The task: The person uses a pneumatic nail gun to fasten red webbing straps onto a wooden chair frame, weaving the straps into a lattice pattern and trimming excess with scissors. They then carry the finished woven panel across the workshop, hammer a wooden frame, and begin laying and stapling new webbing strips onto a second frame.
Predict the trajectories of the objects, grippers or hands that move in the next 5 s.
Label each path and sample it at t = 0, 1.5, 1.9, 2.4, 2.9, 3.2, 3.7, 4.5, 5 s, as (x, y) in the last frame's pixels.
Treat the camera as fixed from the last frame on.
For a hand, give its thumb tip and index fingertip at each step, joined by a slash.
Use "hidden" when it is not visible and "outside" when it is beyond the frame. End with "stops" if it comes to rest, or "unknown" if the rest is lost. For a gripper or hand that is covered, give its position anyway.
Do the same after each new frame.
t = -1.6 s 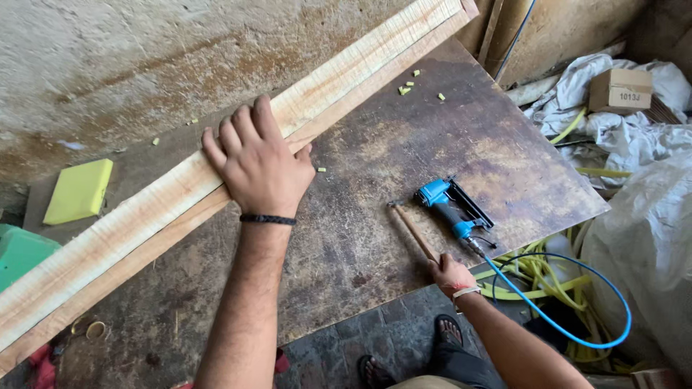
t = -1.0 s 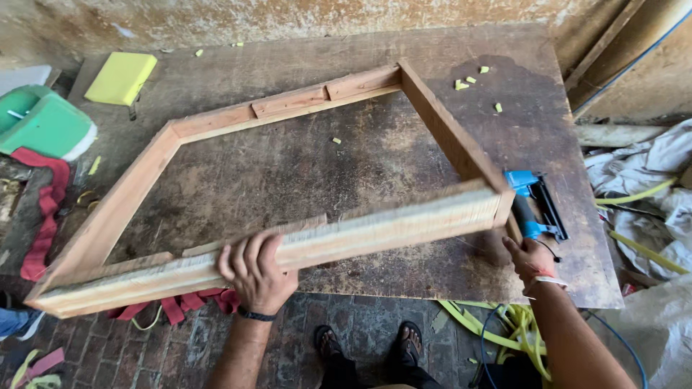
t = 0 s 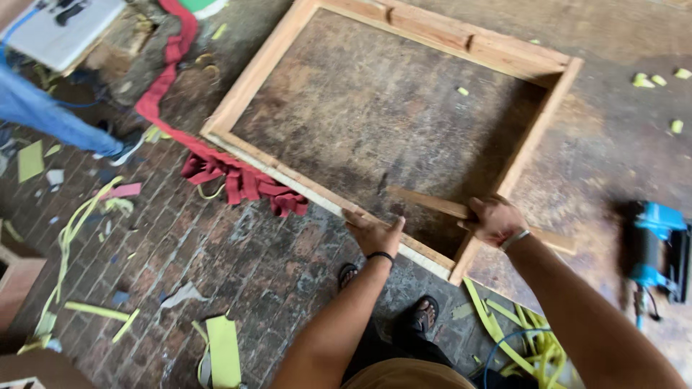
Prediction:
rectangular wooden frame: (389, 130) (370, 111) (358, 123) (362, 129) (369, 118) (367, 119) stops
wooden-handled hammer: (470, 215) (518, 248) (485, 264) (503, 197) (500, 170) (486, 178) (480, 179) (502, 177) (498, 168)
left hand: (400, 220)/(343, 212) (359, 232)/(362, 229) (386, 194)/(379, 188) (449, 152)/(435, 139) (449, 156)/(435, 145) (448, 157)/(434, 145) stops
right hand: (458, 223)/(474, 212) (509, 253)/(505, 241) (479, 260)/(474, 253) (512, 190)/(490, 190) (507, 160)/(490, 165) (497, 169)/(481, 171) (494, 168)/(480, 171) (495, 169)/(481, 172) (484, 163)/(471, 166)

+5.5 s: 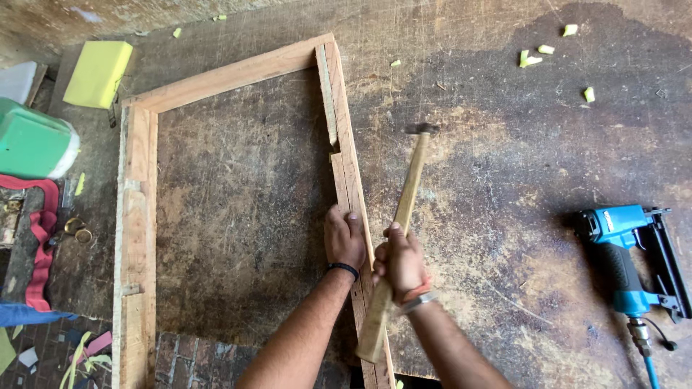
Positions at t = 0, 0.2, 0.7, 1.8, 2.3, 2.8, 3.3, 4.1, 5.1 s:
rectangular wooden frame: (244, 221) (244, 222) (242, 218) (245, 222) (254, 209) (257, 233) (286, 229) (344, 205) (311, 176)
wooden-handled hammer: (400, 232) (396, 233) (393, 228) (401, 305) (402, 320) (406, 301) (458, 309) (468, 292) (384, 286)
left hand: (352, 212)/(339, 205) (350, 211)/(335, 204) (348, 209)/(334, 202) (357, 199)/(346, 191) (272, 378)/(258, 365) outside/(268, 383) outside/(325, 382) outside (349, 365)/(345, 341)
right hand: (383, 229)/(374, 244) (388, 223)/(379, 235) (384, 215)/(373, 224) (386, 319)/(404, 306) (369, 349)/(411, 322) (379, 339)/(411, 302) (442, 338)/(461, 325) (459, 326)/(477, 298) (374, 310)/(377, 271)

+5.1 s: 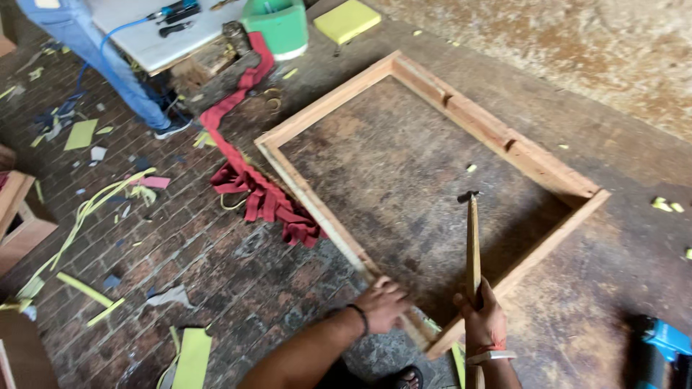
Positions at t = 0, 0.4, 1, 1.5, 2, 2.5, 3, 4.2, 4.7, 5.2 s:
rectangular wooden frame: (427, 189) (383, 214) stops
wooden-handled hammer: (474, 286) (407, 261) (346, 216) (314, 141) (314, 121) (293, 115) stops
long red webbing strap: (243, 178) (243, 178) (243, 178) (243, 178) (243, 178) (243, 178) (243, 178) (243, 178) (262, 147) (265, 147)
brass-handled scissors: (265, 97) (265, 97) (265, 97) (265, 97) (265, 97) (265, 97) (265, 97) (265, 97) (269, 118) (260, 150)
left hand: (402, 322)/(407, 306) (312, 238)/(331, 230) (202, 192)/(238, 179) (167, 111)/(206, 104) (169, 71)/(208, 68) (193, 60)/(238, 69) (204, 86)/(246, 81) (246, 109)/(258, 104) (243, 155)/(239, 139) (237, 157)/(237, 133)
right hand: (457, 295)/(474, 274) (395, 275)/(404, 252) (333, 224)/(344, 210) (304, 142)/(311, 140) (304, 120)/(319, 110) (241, 82)/(236, 85) (280, 96)/(263, 104) (266, 105)/(264, 108) (278, 140)/(287, 123) (262, 170)/(266, 183)

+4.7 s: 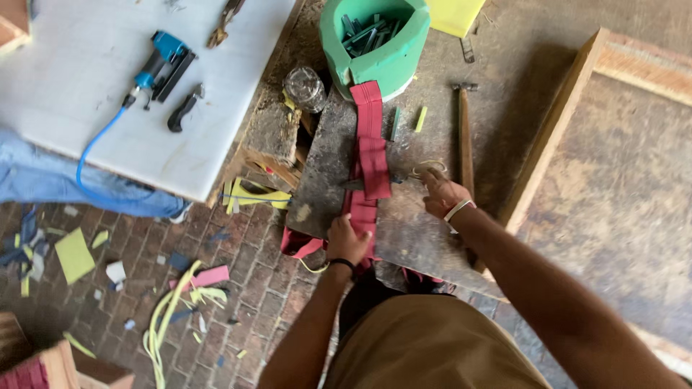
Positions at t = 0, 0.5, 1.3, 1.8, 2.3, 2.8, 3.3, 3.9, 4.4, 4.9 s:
long red webbing strap: (364, 200) (371, 199) (409, 296) outside outside outside outside outside (576, 300) (444, 306)
brass-handled scissors: (402, 178) (419, 230) (428, 212) stops
left hand: (369, 231)/(348, 212) (373, 242)/(353, 211) (410, 351)/(421, 338) outside outside/(533, 386) outside outside (604, 330)/(581, 278) (320, 375)/(310, 365) unknown
right hand: (422, 199)/(419, 170) (423, 247)/(427, 258) (417, 304)/(421, 286) outside outside outside outside outside outside (657, 172)/(649, 149)

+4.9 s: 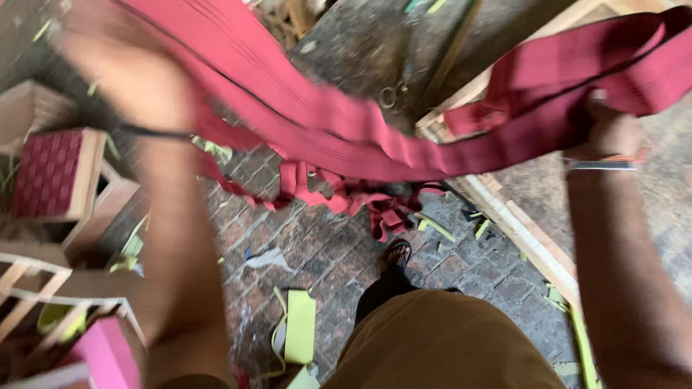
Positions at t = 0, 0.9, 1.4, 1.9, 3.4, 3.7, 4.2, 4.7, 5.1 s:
long red webbing strap: (378, 151) (543, 167) (537, 173) (566, 209) (622, 216) outside outside outside (562, 194)
right hand: (599, 83)/(605, 64) (684, 194)/(683, 190) (600, 254)/(617, 229) outside outside outside outside outside outside

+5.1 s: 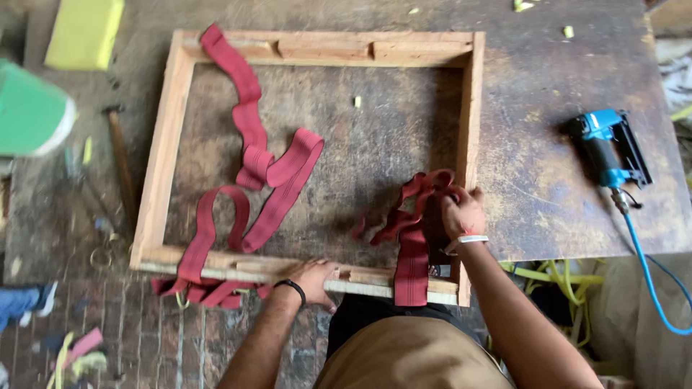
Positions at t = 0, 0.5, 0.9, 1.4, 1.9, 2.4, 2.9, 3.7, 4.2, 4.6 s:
rectangular wooden frame: (316, 162) (311, 158) (297, 161) stops
long red webbing strap: (281, 194) (278, 189) (280, 188) (286, 179) (281, 181) (292, 176) (300, 168) (282, 172) (289, 170) (289, 175)
blue pneumatic nail gun: (609, 149) (609, 149) (609, 149) (609, 149) (609, 149) (609, 149) (609, 149) (604, 153) (540, 85) (463, 16)
left hand: (335, 298)/(338, 261) (345, 285)/(345, 262) (404, 239)/(370, 192) (376, 183)/(372, 183) (363, 153)/(371, 151) (411, 148)/(415, 129) (424, 141)/(432, 123) (410, 37)/(406, 33) (420, 33)/(415, 28) (420, 33)/(415, 33)
right hand: (444, 197)/(448, 191) (438, 158)/(445, 151) (421, 168)/(419, 171) (421, 164)/(427, 148) (398, 169)/(394, 159) (429, 150)/(432, 138) (441, 145)/(443, 127) (564, 174)/(619, 147) (521, 102)/(528, 107) (452, 41)/(458, 45)

